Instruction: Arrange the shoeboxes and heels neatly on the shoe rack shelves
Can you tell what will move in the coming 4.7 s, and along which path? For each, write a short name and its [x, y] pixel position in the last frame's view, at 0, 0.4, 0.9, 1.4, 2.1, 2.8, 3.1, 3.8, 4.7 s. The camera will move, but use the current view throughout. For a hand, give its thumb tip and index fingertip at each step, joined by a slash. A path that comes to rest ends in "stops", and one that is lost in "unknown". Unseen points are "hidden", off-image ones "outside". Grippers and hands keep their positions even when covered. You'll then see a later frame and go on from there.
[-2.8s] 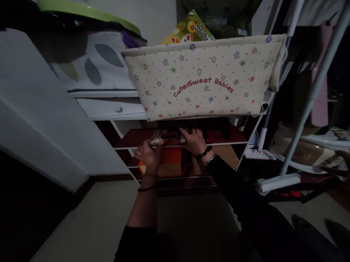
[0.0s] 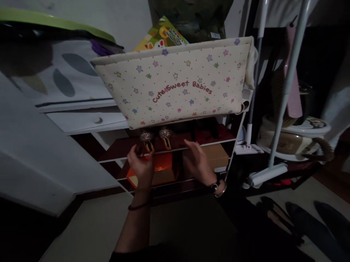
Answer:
dark red high heel: [202, 135] [202, 135] [196, 131] [200, 127] [199, 130] [198, 131] [199, 131] stops
left hand: [157, 151]/[141, 144] [201, 146]/[194, 140] [198, 133]/[194, 129] [201, 130]/[197, 121] [202, 139]/[192, 126] [201, 143]/[192, 129] [201, 144]/[193, 130] [200, 188]/[200, 180] [192, 209]/[175, 166]
right hand: [187, 156]/[186, 138] [224, 142]/[216, 127] [213, 130]/[212, 120] [207, 132]/[213, 122] [209, 135]/[214, 124] [210, 137]/[215, 124] [210, 137]/[215, 123] [200, 186]/[197, 176] [231, 196]/[222, 151]

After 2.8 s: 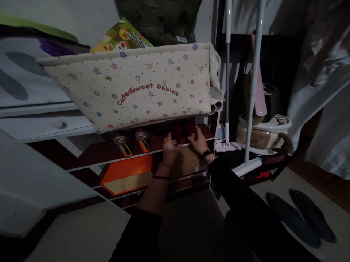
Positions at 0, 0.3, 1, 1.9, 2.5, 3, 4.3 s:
left hand: [181, 145]/[171, 131] [181, 145]/[173, 132] [179, 190]/[179, 182] [158, 212]/[143, 170] [159, 218]/[145, 176] [165, 194]/[163, 198] [151, 179]/[149, 168]
right hand: [188, 138]/[193, 125] [189, 138]/[194, 124] [177, 187]/[175, 178] [198, 194]/[196, 152] [198, 198]/[195, 154] [191, 178]/[195, 185] [185, 174]/[175, 168]

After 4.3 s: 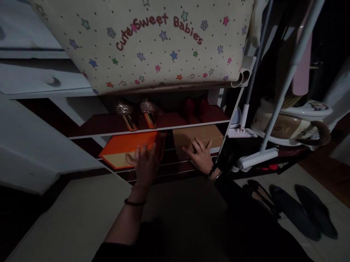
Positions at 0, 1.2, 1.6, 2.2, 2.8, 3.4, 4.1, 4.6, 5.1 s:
orange shoebox: [131, 148] [113, 152] [112, 152] [109, 152] [104, 151] stops
dark red high heel: [189, 109] [189, 109] [189, 109] [189, 109] [189, 109] [191, 108] [194, 106] [187, 107] [176, 109]
dark red high heel: [203, 108] [203, 108] [203, 108] [203, 108] [203, 108] [207, 108] [208, 112] stops
left hand: [156, 157]/[154, 145] [124, 174]/[112, 157] unknown
right hand: [192, 157]/[181, 149] [205, 160]/[197, 151] [207, 155]/[203, 143] [213, 155]/[209, 144] [214, 122]/[223, 108] [209, 100]/[210, 99] unknown

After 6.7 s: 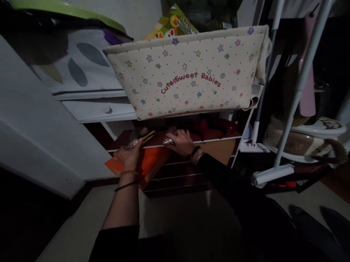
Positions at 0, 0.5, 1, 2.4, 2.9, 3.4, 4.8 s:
right hand: [166, 147]/[166, 136] [172, 144]/[165, 135] [170, 144]/[165, 134] [171, 145]/[167, 132] [173, 150]/[170, 131] [196, 176]/[188, 161] [226, 173]/[226, 172]

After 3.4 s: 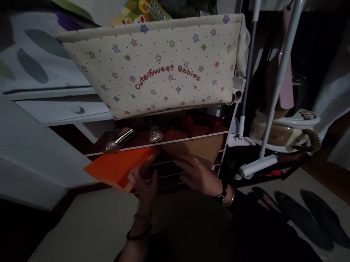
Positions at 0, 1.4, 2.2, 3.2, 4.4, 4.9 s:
left hand: [155, 170]/[143, 164] [200, 198]/[199, 186] [146, 172]/[158, 199] [140, 184]/[162, 209] [186, 164]/[184, 170] [199, 165]/[189, 159]
right hand: [182, 176]/[174, 161] [214, 169]/[214, 168] [223, 152]/[215, 183] [219, 158]/[211, 191] [217, 155]/[217, 147] [206, 169]/[201, 158]

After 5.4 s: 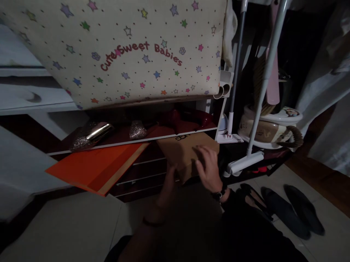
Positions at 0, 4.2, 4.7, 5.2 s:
orange shoebox: [97, 167] hidden hidden [122, 159]
right hand: [197, 161]/[196, 148] [173, 175]/[174, 172] [183, 166]/[184, 164] [199, 154]/[199, 149]

